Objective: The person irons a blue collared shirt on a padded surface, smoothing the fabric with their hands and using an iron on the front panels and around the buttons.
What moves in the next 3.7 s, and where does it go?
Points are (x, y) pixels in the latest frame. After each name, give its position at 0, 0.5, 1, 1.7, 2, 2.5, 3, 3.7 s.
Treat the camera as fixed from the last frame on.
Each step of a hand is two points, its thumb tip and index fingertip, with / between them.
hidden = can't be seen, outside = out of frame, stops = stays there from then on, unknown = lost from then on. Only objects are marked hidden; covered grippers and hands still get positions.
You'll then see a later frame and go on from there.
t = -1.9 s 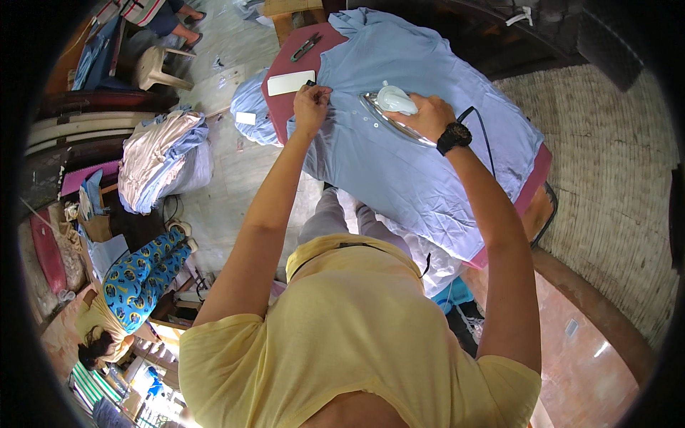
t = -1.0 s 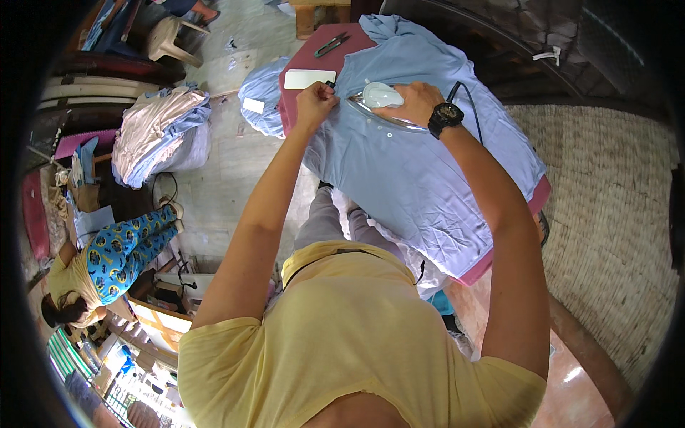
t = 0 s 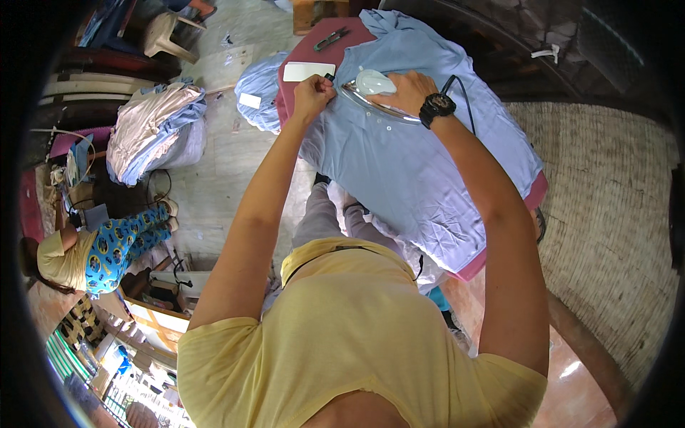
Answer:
white and chrome iron: (383, 93) (407, 160) (379, 160) (356, 144) (353, 146) (351, 139) (347, 138) (364, 164)
light blue buttoned shirt: (415, 148) (430, 139) (424, 140) (418, 134) (417, 134) (417, 135) (419, 138) (423, 137)
left hand: (332, 90)/(329, 86) (337, 102)/(322, 104) (336, 105)/(326, 97) (298, 49)/(291, 44) (337, 106)/(330, 103) (331, 103)/(336, 94) (326, 107)/(336, 95) (339, 107)/(348, 91)
right hand: (372, 101)/(392, 84) (396, 162)/(419, 157) (368, 157)/(389, 159) (341, 142)/(367, 149) (340, 145)/(365, 152) (336, 134)/(359, 144) (331, 133)/(351, 147) (356, 159)/(366, 170)

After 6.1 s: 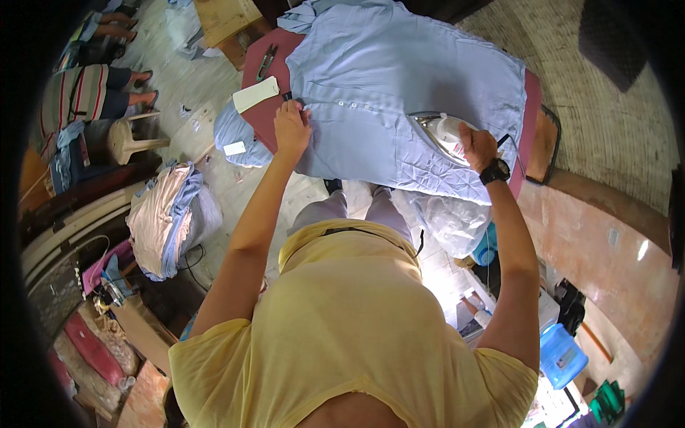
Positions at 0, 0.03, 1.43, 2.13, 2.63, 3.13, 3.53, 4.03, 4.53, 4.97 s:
white and chrome iron: (449, 136) (443, 133) (418, 116) (438, 124) (428, 123) (453, 129) (492, 139) (485, 122) (556, 158) (554, 157)
light blue buttoned shirt: (398, 102) (397, 100) (409, 100) (405, 99) (403, 98) (407, 98) (407, 101) (406, 102) (419, 104) (404, 101)
left hand: (309, 107)/(299, 105) (309, 105)/(299, 104) (308, 97)/(299, 103) (306, 95)/(297, 101) (305, 96)/(298, 99) (303, 95)/(293, 100) (303, 95)/(295, 101) (303, 94)/(293, 100) (307, 89)/(295, 81) (300, 62)/(281, 49)
right hand: (456, 123)/(460, 137) (453, 122)/(457, 136) (404, 119)/(414, 126) (429, 118)/(431, 128) (415, 114)/(419, 126) (433, 124)/(435, 125) (486, 129)/(485, 136) (470, 114)/(473, 113) (551, 128)/(555, 145) (548, 137)/(558, 150)

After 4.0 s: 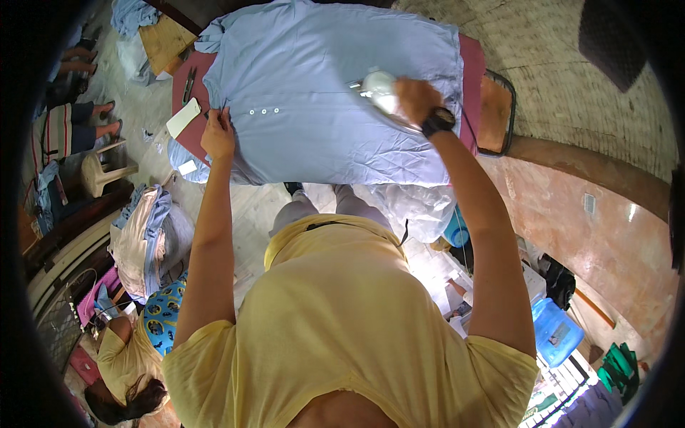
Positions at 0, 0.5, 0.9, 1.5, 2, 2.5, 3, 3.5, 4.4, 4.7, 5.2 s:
white and chrome iron: (390, 98) (502, 123) stops
light blue buttoned shirt: (332, 94) (342, 94) (336, 93) (331, 97) (341, 63) (343, 76) (344, 84) (336, 89) (339, 89) stops
left hand: (227, 108)/(220, 115) (224, 104)/(213, 99) (225, 76)/(206, 68) (223, 76)/(216, 67) outside (239, 128)/(226, 129) (240, 146)/(230, 151) (229, 46)/(224, 45) (228, 15)/(218, 20) (228, 17)/(218, 20) (227, 74)/(207, 68)
right hand: (395, 93)/(400, 92) (502, 95)/(513, 113) (501, 105)/(516, 117) (448, 80)/(451, 81) (493, 28)/(496, 31) (437, 138)/(447, 144) (447, 156)/(455, 156) (455, 51)/(466, 52) (464, 49)/(469, 44) (459, 45)/(461, 47) (460, 82)/(468, 86)

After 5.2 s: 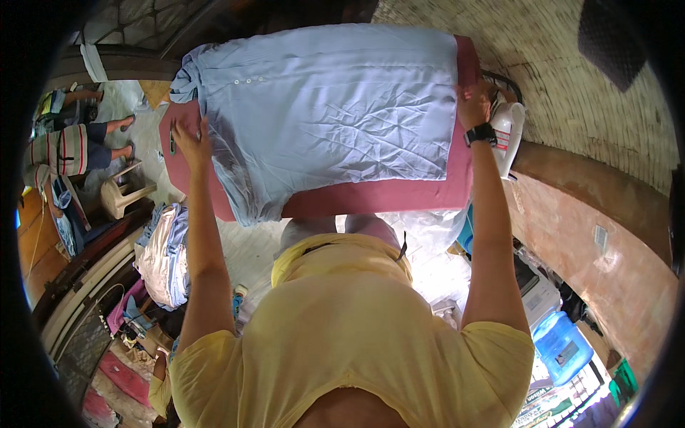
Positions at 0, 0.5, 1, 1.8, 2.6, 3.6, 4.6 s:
white and chrome iron: (507, 135) (507, 135) (507, 135) (507, 135) (450, 157) (434, 118) (418, 117)
left hand: (205, 118)/(185, 115) (223, 175)/(217, 178) (287, 202)/(282, 185) (426, 196)/(445, 172) (400, 190)/(411, 171) (381, 171)/(384, 148) (241, 129)/(235, 130)
right hand: (455, 86)/(465, 89) (442, 134)/(454, 138) (437, 162)/(449, 164) (492, 144)/(508, 145) (449, 144)/(461, 149) (430, 113)/(450, 113) (430, 96)/(437, 104)

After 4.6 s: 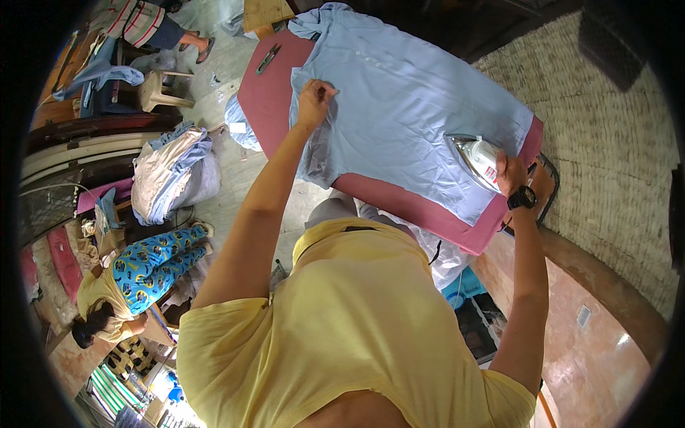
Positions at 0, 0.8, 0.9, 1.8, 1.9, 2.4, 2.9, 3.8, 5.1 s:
white and chrome iron: (483, 163) (485, 163) (484, 162) (482, 159) (482, 157) (475, 153) (388, 113) (359, 98) (413, 167)
left hand: (335, 92)/(329, 90) (294, 94)/(292, 95) (311, 93)/(309, 89) (259, 152)/(245, 151) (293, 116)/(278, 113) (286, 90)/(276, 92) (297, 95)/(306, 79) (290, 103)/(290, 93) (333, 182)/(336, 172)
right hand: (499, 152)/(497, 162) (504, 155)/(504, 163) (504, 153)/(503, 164) (501, 150)/(501, 164) (501, 147)/(502, 163) (492, 148)/(491, 155) (385, 99)/(393, 113) (359, 84)/(367, 95) (415, 165)/(425, 170)

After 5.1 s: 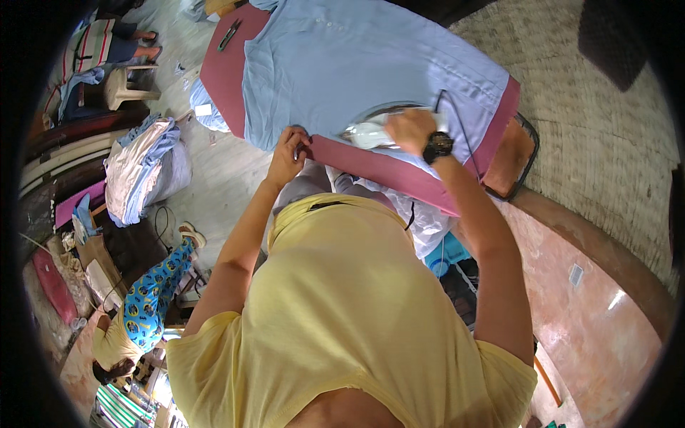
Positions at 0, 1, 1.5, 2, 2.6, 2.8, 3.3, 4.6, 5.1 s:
white and chrome iron: (385, 127) (416, 127) (465, 135) (446, 147) (458, 164) (465, 153) (473, 149) (382, 142) (351, 136)
light blue buttoned shirt: (364, 75) (371, 83) (374, 86) (370, 88) (371, 88) (371, 88) (374, 89) (367, 86) (359, 81)
left hand: (302, 152)/(305, 140) (297, 143)/(298, 137) (346, 133)/(346, 137) (343, 138)/(345, 138) (342, 139)/(342, 139) (341, 138)/(341, 139) (343, 138)/(343, 141) (301, 123)/(301, 129) (295, 141)/(294, 145)
right hand: (387, 126)/(398, 131) (418, 121)/(426, 128) (467, 127)/(473, 136) (447, 141)/(456, 145) (459, 167)/(467, 168) (467, 153)/(475, 159) (474, 146)/(479, 152) (378, 151)/(389, 136) (344, 147)/(360, 133)

